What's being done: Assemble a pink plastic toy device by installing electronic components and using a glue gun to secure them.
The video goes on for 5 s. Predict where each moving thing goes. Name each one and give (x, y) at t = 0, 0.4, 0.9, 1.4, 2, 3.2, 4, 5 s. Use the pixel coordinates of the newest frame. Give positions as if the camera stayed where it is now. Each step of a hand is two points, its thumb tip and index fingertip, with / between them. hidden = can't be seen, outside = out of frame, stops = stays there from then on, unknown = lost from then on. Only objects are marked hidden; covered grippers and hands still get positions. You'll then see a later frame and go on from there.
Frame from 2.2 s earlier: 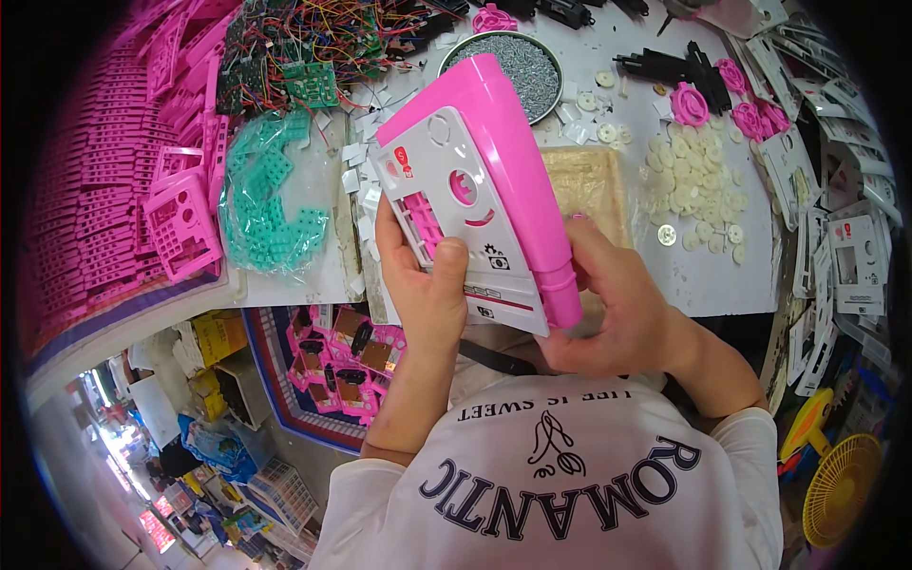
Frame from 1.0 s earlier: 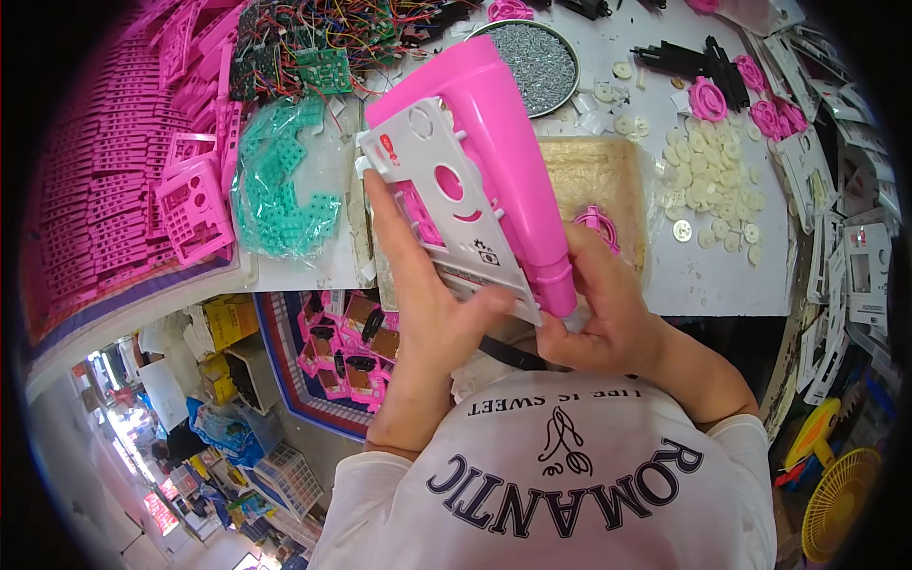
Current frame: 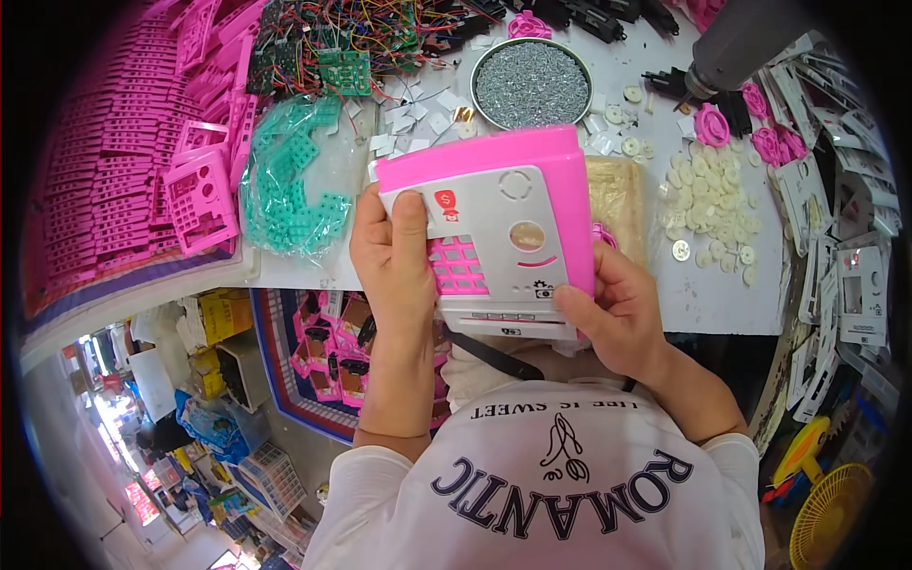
pink plastic toy housing: (492, 221) (506, 235) (550, 217) (581, 213) (583, 219) (574, 234) (579, 226) (590, 219)
white printed faceplate: (482, 249) (495, 266) (536, 242) (564, 260) (564, 244) (569, 188) (569, 185) (562, 185)
gray electric screwdriver: (744, 46) (744, 46) (744, 46) (744, 46) (744, 46) (744, 46) (744, 46) (727, 27)
left hand: (400, 193)/(418, 170) (376, 188)/(421, 189) (447, 241)/(462, 265) (495, 264)/(485, 256) (501, 264)/(512, 235) (569, 313)/(583, 271) (574, 306)/(583, 271) (531, 84)/(518, 90)
right hand: (556, 301)/(543, 269) (566, 318)/(562, 250) (582, 314)/(586, 239) (660, 206)/(651, 160) (654, 268)/(644, 238) (634, 136)/(636, 127) (607, 250)/(619, 249) (750, 14)/outside

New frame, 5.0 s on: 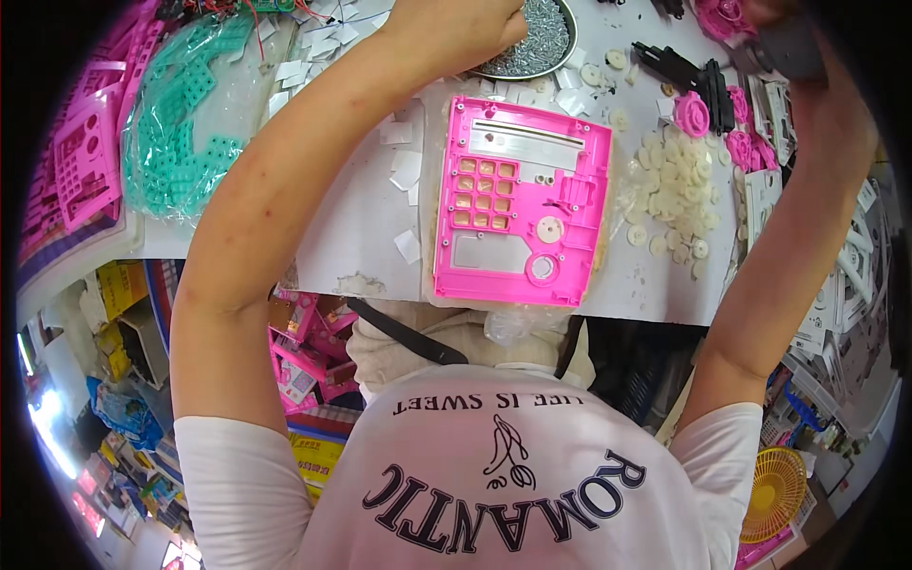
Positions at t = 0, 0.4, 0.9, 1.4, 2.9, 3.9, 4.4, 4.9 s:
pink plastic toy housing: (523, 204) (523, 204) (523, 204) (553, 185) (517, 205) stops
gray electric screwdriver: (787, 51) (771, 224) (743, 270) (721, 350) hidden hidden hidden hidden
teal rubber keypad: hidden hidden hidden hidden (417, 230) (498, 194) (493, 189) (488, 189)
left hand: (501, 23)/(483, 27) (542, 237)/(555, 230) (539, 247)/(555, 230) (533, 244)/(544, 221) (413, 211)/(379, 197) (393, 246)/(350, 182) (377, 208)/(352, 154) (269, 5)/(249, 11)
right hand: (799, 48)/(788, 23) (787, 334)/(795, 204) (707, 363)/(722, 249) (563, 283)/(600, 235) (500, 251)/(469, 224) (500, 203)/(495, 161) (485, 312)/(473, 189) (476, 310)/(476, 191)

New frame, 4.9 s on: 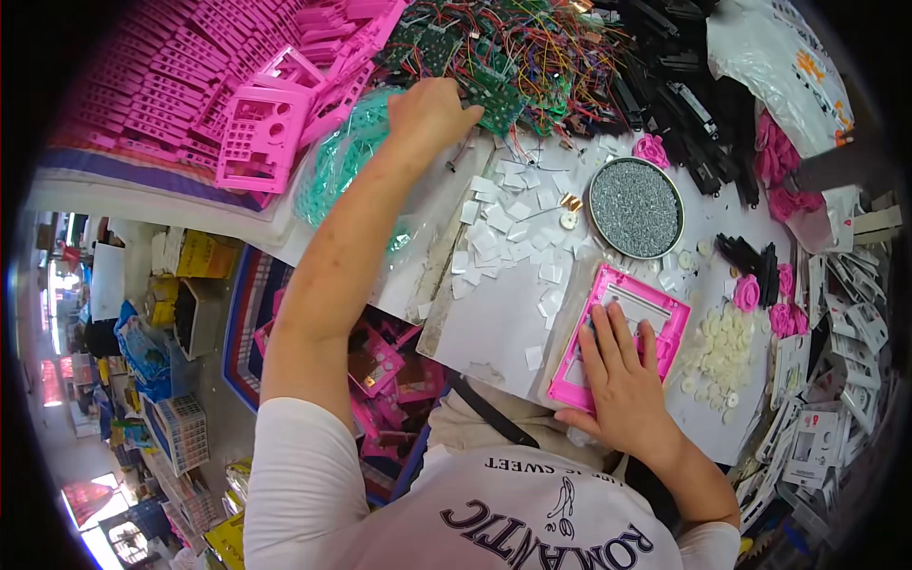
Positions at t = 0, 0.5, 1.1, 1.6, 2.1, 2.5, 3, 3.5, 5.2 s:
circuit board with wires: (492, 97) (487, 85) (630, 306) (555, 321) (578, 331) (588, 410) (594, 442) (595, 417) (605, 336)
left hand: (472, 111)/(451, 104) (465, 72)/(467, 75) (549, 377)/(576, 344) (535, 338)/(534, 290) (570, 339)/(595, 306) (562, 400)/(575, 396) (575, 441)/(583, 436) (581, 420)/(593, 404) (570, 413)/(592, 358)
right hand: (561, 416)/(590, 330) (587, 404)/(595, 347) (635, 336)/(609, 292) (609, 375)/(623, 332) (626, 363)/(624, 326) (791, 432)/(762, 378) (630, 468)/(637, 361) (608, 411)/(598, 369) (591, 399)/(614, 342)

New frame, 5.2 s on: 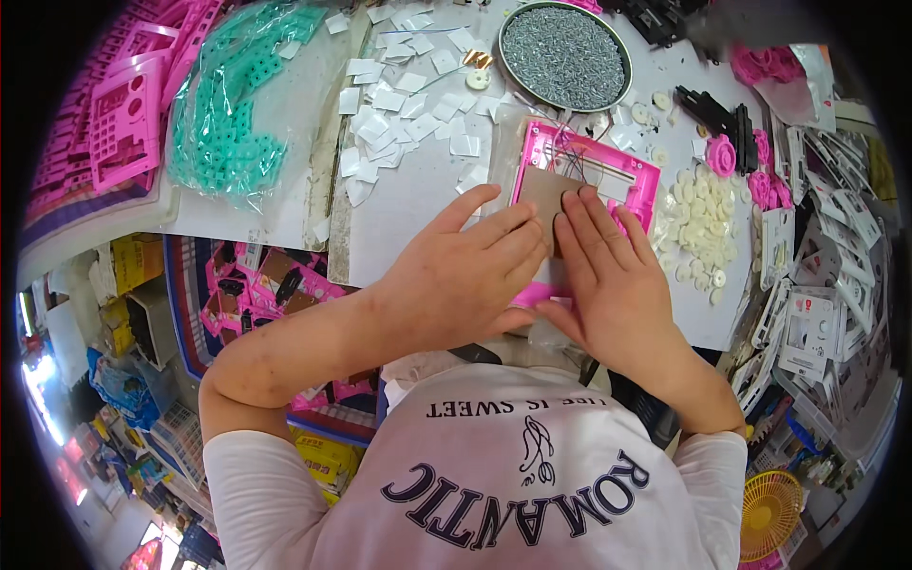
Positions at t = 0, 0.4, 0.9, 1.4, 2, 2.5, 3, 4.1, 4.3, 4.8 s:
gray electric screwdriver: (748, 21) (748, 21) (842, 159) (834, 250) (816, 306) (784, 230) (782, 230) (803, 306) (806, 290) (775, 202)
left hand: (527, 314)/(540, 241) (532, 66)/(526, 58) (567, 44)/(551, 37) (589, 149)/(589, 133) (582, 249)/(585, 230) (543, 247)/(558, 234) (537, 252)/(550, 229) (563, 269)/(575, 246) (576, 174)/(592, 124) (555, 40)/(540, 33)

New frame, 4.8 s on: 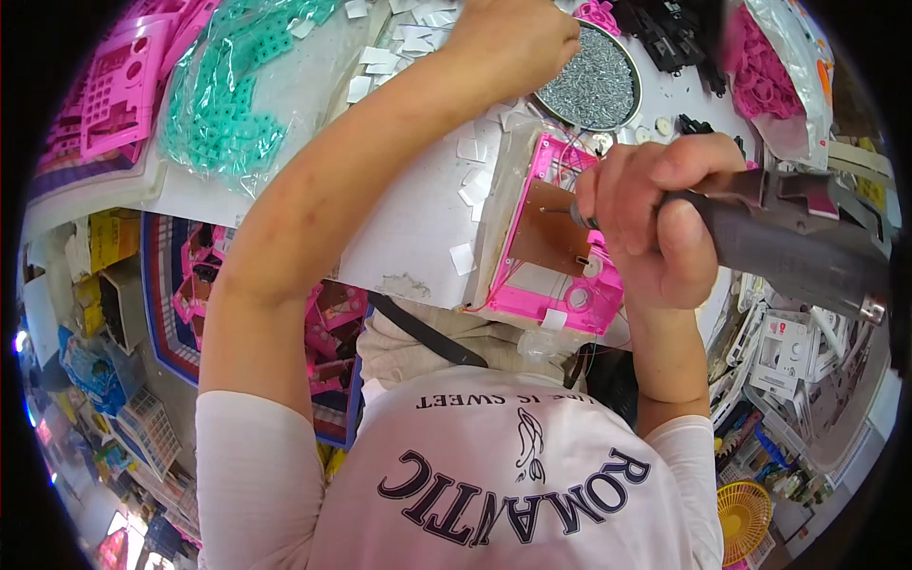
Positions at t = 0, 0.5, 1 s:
gray electric screwdriver: (770, 239) (739, 241) (766, 344)
left hand: (574, 58)/(558, 48) (502, 214)/(507, 202) (541, 251)/(551, 245)
right hand: (685, 229)/(666, 167) (577, 222)/(588, 179) (740, 375)/(726, 289)

